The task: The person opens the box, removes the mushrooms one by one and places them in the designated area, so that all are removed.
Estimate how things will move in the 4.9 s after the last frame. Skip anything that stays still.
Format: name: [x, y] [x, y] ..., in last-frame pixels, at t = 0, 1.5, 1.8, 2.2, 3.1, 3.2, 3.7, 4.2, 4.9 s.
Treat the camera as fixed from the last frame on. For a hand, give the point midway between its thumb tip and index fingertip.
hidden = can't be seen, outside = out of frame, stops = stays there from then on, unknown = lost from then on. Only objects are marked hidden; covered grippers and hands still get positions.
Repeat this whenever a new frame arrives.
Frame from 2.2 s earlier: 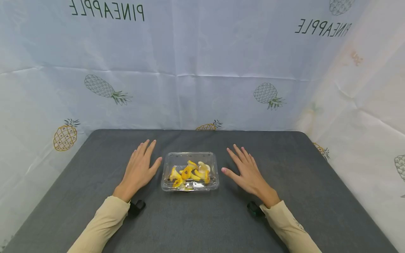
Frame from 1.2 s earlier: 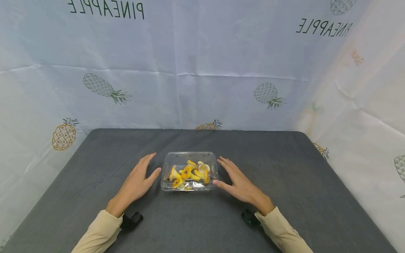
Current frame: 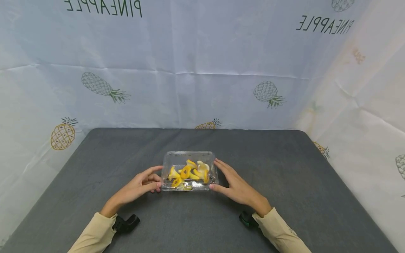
left hand: [160, 176] [161, 193] [161, 192] [162, 192] [160, 183] [160, 180] [164, 174] [166, 174] [168, 173]

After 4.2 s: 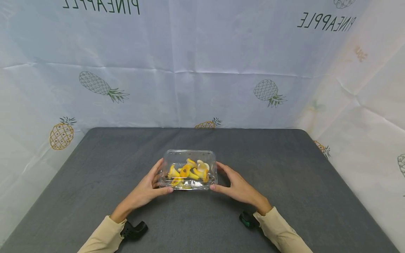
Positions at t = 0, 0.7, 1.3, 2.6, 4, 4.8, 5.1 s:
clear plastic hinged box lid: [189, 168] [189, 168] [189, 167] [188, 167] [188, 163] [187, 152] [188, 147]
right hand: [213, 175] [214, 182] [215, 189] [213, 188] [212, 173] [212, 159] [213, 152]

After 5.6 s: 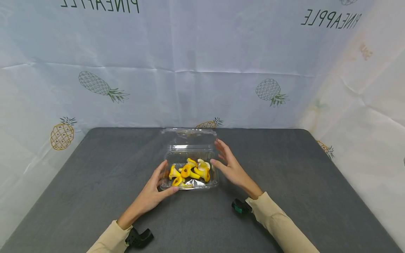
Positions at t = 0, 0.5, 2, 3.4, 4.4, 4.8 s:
clear plastic hinged box lid: [189, 139] [190, 130] [191, 139] stops
pale yellow mushroom: [204, 164] [204, 164] [204, 164] [194, 163] [198, 164] [199, 165]
right hand: [214, 150] [212, 147] [199, 160] [197, 161] [192, 167] [191, 168]

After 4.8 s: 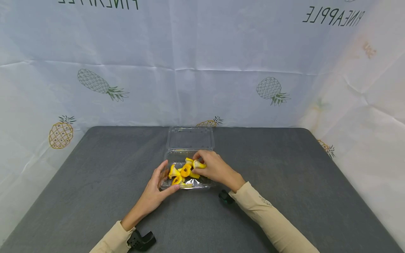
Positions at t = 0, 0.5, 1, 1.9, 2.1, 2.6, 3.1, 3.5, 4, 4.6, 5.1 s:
pale yellow mushroom: [199, 164] [204, 160] [214, 157] [233, 153] [236, 153] [243, 149] [247, 148] [249, 150] stops
right hand: [191, 167] [197, 161] [208, 158] [229, 154] [233, 153] [241, 150] [245, 149] [247, 149] [248, 149] stops

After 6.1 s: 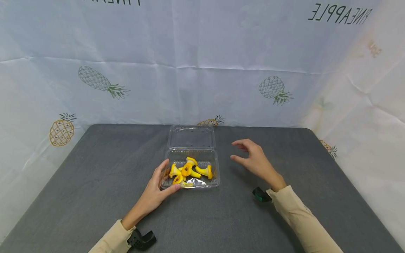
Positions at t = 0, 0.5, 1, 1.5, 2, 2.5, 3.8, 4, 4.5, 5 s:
yellow mushroom with orange ring cap: [190, 171] [190, 171] [190, 171] [190, 171] [190, 171] [188, 170] [188, 170] [189, 168] [192, 163] [200, 156]
right hand: [232, 153] [221, 156] [209, 159] [198, 165] [189, 169] [186, 171] [184, 171] [184, 170] [188, 164] [197, 158]

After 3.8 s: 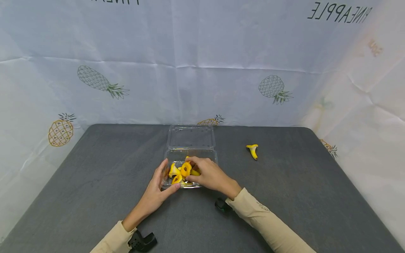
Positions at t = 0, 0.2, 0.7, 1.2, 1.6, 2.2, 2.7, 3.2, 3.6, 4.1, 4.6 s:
yellow mushroom with orange ring cap: [188, 170] [188, 168] [192, 162] [200, 156] [208, 154] [223, 152] [237, 149] [250, 146] [256, 144] [261, 144] [264, 143]
right hand: [184, 171] [184, 169] [188, 163] [197, 157] [205, 155] [221, 152] [236, 150] [250, 146] [257, 144] [260, 143] [264, 143]

